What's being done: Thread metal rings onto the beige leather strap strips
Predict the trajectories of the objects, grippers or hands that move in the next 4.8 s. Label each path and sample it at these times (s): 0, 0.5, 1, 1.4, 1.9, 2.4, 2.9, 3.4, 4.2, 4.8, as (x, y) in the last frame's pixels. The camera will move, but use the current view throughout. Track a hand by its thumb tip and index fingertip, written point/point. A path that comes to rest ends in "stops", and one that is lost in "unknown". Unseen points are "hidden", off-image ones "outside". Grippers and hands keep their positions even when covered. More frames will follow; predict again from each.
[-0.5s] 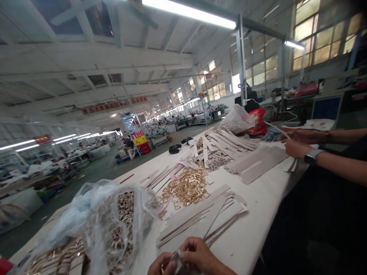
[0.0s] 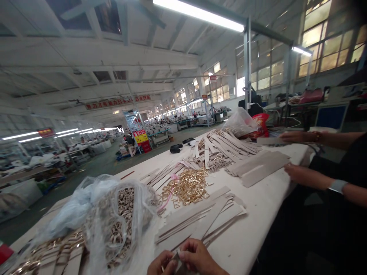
beige leather strap strip: (205, 225) (204, 222) (202, 225) (202, 218) (205, 257) outside outside outside outside outside
gold metal ring: hidden (171, 258) (173, 251) (168, 237) (178, 270) outside outside outside hidden hidden
right hand: (180, 256)/(182, 255) (178, 257)/(183, 254) (179, 263)/(181, 260) (193, 244)/(184, 225) (216, 242)/(210, 231) outside outside outside outside outside

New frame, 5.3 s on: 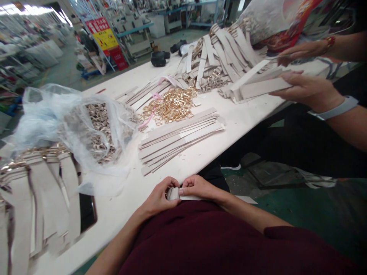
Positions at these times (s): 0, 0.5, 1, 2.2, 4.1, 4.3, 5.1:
beige leather strap strip: (212, 198) (211, 196) (208, 195) (214, 196) hidden hidden outside
left hand: (178, 200)/(178, 189) (171, 198)/(167, 192) (177, 201)/(178, 183) (174, 190)/(173, 193) unknown
right hand: (179, 193)/(184, 192) (178, 195)/(184, 196) (177, 190)/(181, 191) (175, 196)/(177, 198) (165, 183)/(165, 182) (166, 181)/(164, 181) (175, 160)/(170, 153)

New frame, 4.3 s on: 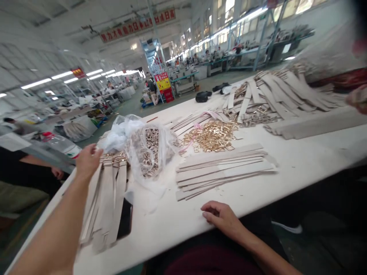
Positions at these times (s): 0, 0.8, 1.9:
beige leather strap strip: hidden (220, 162) (216, 208)
right hand: (205, 213)/(202, 211) (221, 193)/(216, 184) (200, 197)/(199, 209)

